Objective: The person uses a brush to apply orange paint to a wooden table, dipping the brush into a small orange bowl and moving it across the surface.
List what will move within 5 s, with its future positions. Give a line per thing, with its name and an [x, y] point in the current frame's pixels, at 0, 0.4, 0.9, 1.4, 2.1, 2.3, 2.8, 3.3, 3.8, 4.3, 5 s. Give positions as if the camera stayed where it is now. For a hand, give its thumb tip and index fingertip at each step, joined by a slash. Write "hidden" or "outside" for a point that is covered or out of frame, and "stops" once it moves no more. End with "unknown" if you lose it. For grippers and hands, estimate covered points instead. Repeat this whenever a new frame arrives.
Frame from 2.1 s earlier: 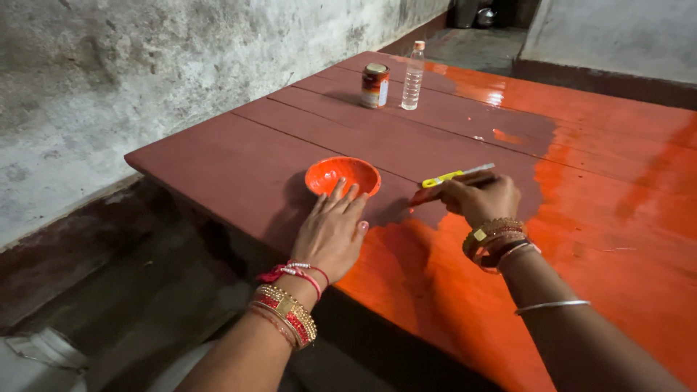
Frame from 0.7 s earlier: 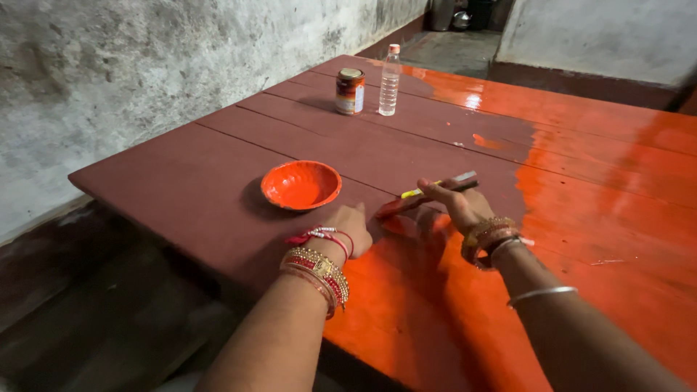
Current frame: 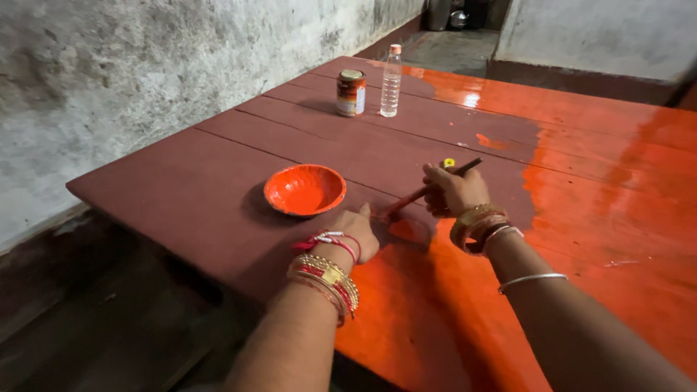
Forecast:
paintbrush with dark handle: [429, 189] [470, 210] [479, 201] [483, 197] [473, 214] [476, 189] [476, 207] [457, 192] [453, 191] [466, 224] [436, 215]
yellow-handled knife: [445, 166] [445, 166] [445, 166] [433, 185] [444, 207] stops
left hand: [375, 242]/[362, 203] [354, 251]/[354, 211] [369, 230]/[388, 208] [416, 192]/[413, 181] [356, 235]/[365, 224] [348, 247]/[355, 241] [353, 245]/[359, 234] [348, 247]/[348, 241] [327, 256]/[327, 248] [341, 256]/[337, 215] [342, 259]/[327, 207]
right hand: [430, 167]/[429, 182] [466, 195]/[467, 204] [480, 185]/[479, 198] [480, 181]/[479, 192] [473, 202]/[473, 213] [467, 179]/[470, 193] [472, 195]/[487, 208] [446, 177]/[460, 197] [445, 176]/[456, 194] [458, 218]/[469, 225] [429, 212]/[436, 210]

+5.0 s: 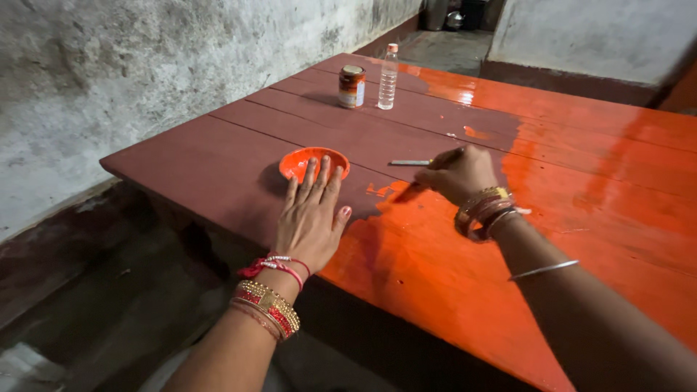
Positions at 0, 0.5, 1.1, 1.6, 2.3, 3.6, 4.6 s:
paintbrush with dark handle: [429, 176] [458, 190] [469, 195] [423, 180] [419, 199] [396, 219] [373, 217]
left hand: [348, 210]/[336, 164] [351, 204]/[337, 162] [369, 219]/[357, 170] [375, 223]/[366, 176] [360, 224]/[348, 175] [342, 222]/[334, 176] [321, 221]/[308, 175]
right hand: [423, 173]/[429, 173] [451, 183]/[459, 184] [466, 188]/[478, 193] [417, 176]/[423, 175] [408, 198]/[411, 198] [396, 215]/[397, 210] [370, 209]/[372, 205]

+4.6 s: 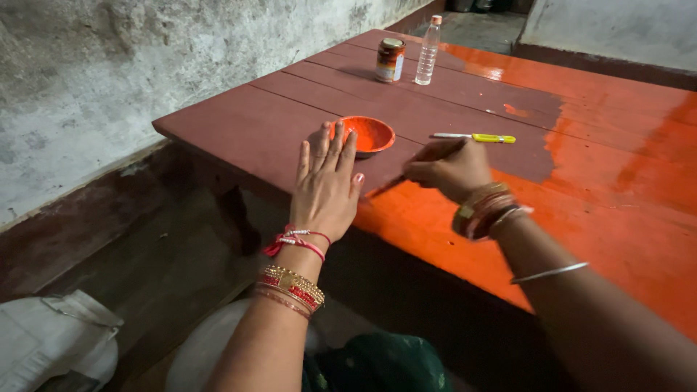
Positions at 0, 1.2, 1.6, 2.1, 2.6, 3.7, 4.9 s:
paintbrush with dark handle: [409, 174] [396, 179] [395, 201] [406, 207] [398, 204] [463, 147] [471, 118]
left hand: [360, 176]/[350, 131] [354, 172]/[344, 129] [346, 176]/[336, 131] [343, 176]/[331, 131] [345, 176]/[331, 133] [386, 173]/[380, 130] [398, 172]/[392, 124]
right hand: [407, 166]/[408, 163] [390, 177]/[391, 171] [387, 202]/[390, 197] [399, 211]/[399, 205] [398, 203]/[397, 196] [459, 145]/[462, 147] [471, 109]/[474, 122]

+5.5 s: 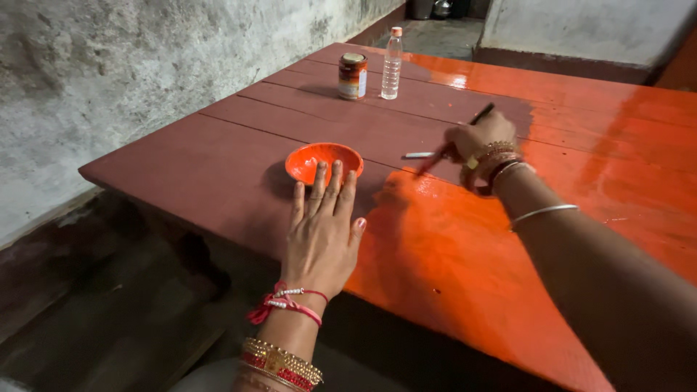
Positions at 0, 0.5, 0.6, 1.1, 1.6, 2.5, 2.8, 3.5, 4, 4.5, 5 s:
paintbrush with dark handle: [453, 143] [464, 149] [447, 146] [471, 185] [445, 188] [549, 183] [478, 176] [483, 175] [474, 165] [441, 194] [410, 198]
left hand: [362, 222]/[349, 167] [360, 224]/[349, 171] [359, 225]/[348, 171] [359, 226]/[347, 173] [355, 226]/[344, 173] [365, 224]/[355, 173] [378, 225]/[371, 175] [380, 225]/[371, 175] [369, 224]/[359, 171] [347, 222]/[331, 170] [329, 221]/[310, 171]
right hand: [452, 134]/[461, 144] [458, 140]/[480, 137] [448, 138]/[455, 148] [464, 174]/[479, 177] [438, 180]/[444, 192] [544, 170]/[552, 186] [475, 162]/[480, 173] [478, 166]/[486, 181] [475, 151]/[478, 163] [440, 184]/[447, 192] [403, 193]/[414, 203]

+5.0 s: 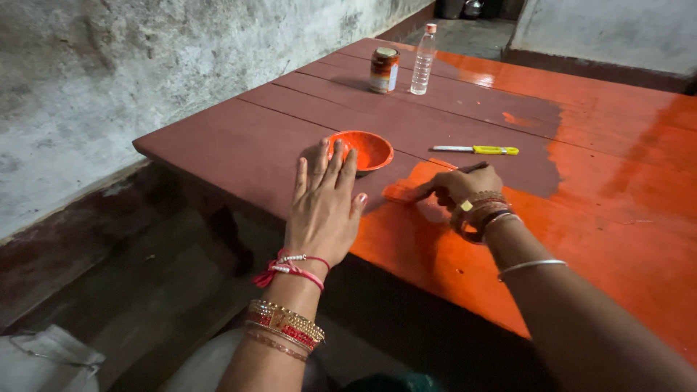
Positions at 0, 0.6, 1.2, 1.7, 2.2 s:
paintbrush with dark handle: [438, 183] [411, 121] [400, 140] [411, 180] [411, 170]
left hand: [363, 197]/[349, 149] [356, 196]/[344, 150] [351, 195]/[335, 148] [348, 197]/[332, 150] [351, 200]/[337, 154]
right hand: [432, 178]/[441, 188] [408, 105]/[411, 120] [403, 122]/[403, 138] [405, 171]/[414, 176] [416, 154]/[421, 169]

